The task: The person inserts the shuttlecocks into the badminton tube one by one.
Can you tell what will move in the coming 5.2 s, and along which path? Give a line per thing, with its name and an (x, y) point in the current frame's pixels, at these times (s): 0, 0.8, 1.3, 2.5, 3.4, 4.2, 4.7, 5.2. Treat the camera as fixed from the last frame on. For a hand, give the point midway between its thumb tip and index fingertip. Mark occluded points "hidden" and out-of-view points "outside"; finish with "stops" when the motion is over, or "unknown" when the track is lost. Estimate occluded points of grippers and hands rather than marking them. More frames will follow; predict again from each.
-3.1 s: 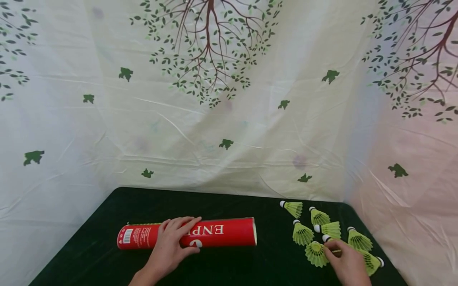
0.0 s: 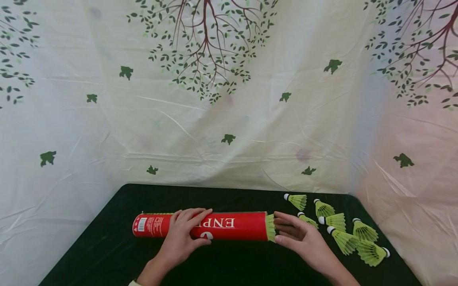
right hand: (277, 224) (271, 226) (269, 225) (288, 228) (304, 218) (306, 221) stops

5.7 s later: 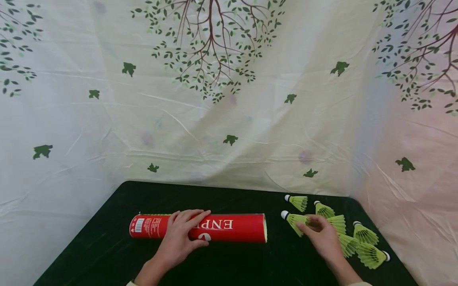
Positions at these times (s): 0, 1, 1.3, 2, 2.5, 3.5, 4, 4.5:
yellow shuttlecock: (296, 222) (275, 228) (270, 228) (267, 227) (266, 228) hidden hidden hidden
right hand: (302, 218) (280, 222) (274, 222) (268, 221) (268, 223) (259, 221) (260, 222) (264, 220)

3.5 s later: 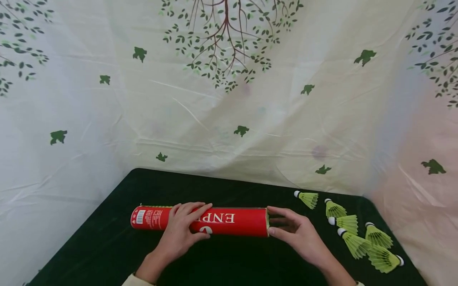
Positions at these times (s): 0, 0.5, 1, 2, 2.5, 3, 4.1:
yellow shuttlecock: (307, 199) (307, 199) (307, 199) (307, 199) (308, 198) (307, 198) (294, 210)
left hand: (212, 220) (214, 220) (219, 217) (203, 218) (202, 219) (205, 220) (207, 221)
right hand: (269, 218) (270, 219) (274, 217) (298, 197) (312, 192) (311, 193) (301, 205)

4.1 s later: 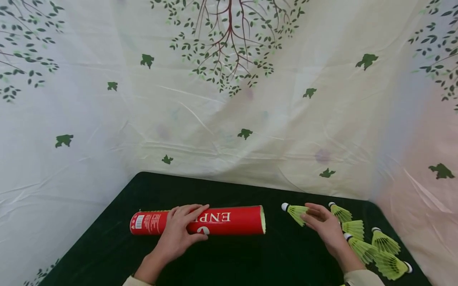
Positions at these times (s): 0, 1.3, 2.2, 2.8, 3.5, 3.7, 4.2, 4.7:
yellow shuttlecock: (296, 212) (268, 222) (266, 224) hidden hidden hidden hidden hidden
right hand: (304, 208) (275, 218) (268, 219) (265, 216) (280, 223) (297, 226) (346, 232) (354, 243)

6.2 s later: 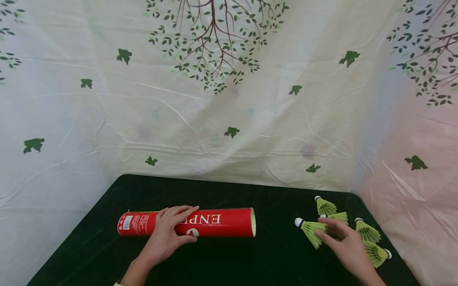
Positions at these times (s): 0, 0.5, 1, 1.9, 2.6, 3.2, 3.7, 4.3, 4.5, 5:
yellow shuttlecock: (311, 230) (278, 231) (263, 231) (258, 228) (256, 228) (256, 229) hidden hidden hidden hidden
right hand: (317, 223) (285, 221) (266, 219) (263, 221) (258, 222) (259, 222) (256, 223) (256, 223) (256, 224) (259, 226)

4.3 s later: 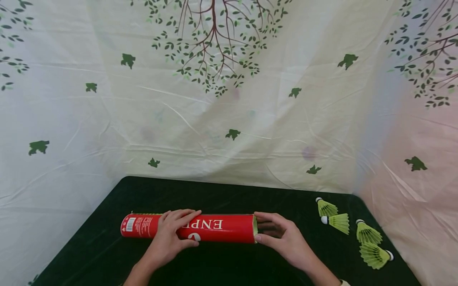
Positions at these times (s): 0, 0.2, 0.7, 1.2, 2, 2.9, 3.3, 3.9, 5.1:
yellow shuttlecock: (336, 222) (336, 222) (336, 222) (336, 222) (336, 222) (335, 224) (330, 224) (326, 226) (320, 228)
right hand: (257, 224) (256, 224) (259, 227) (294, 218) (343, 207) (339, 212) (335, 217) (331, 221) (328, 219)

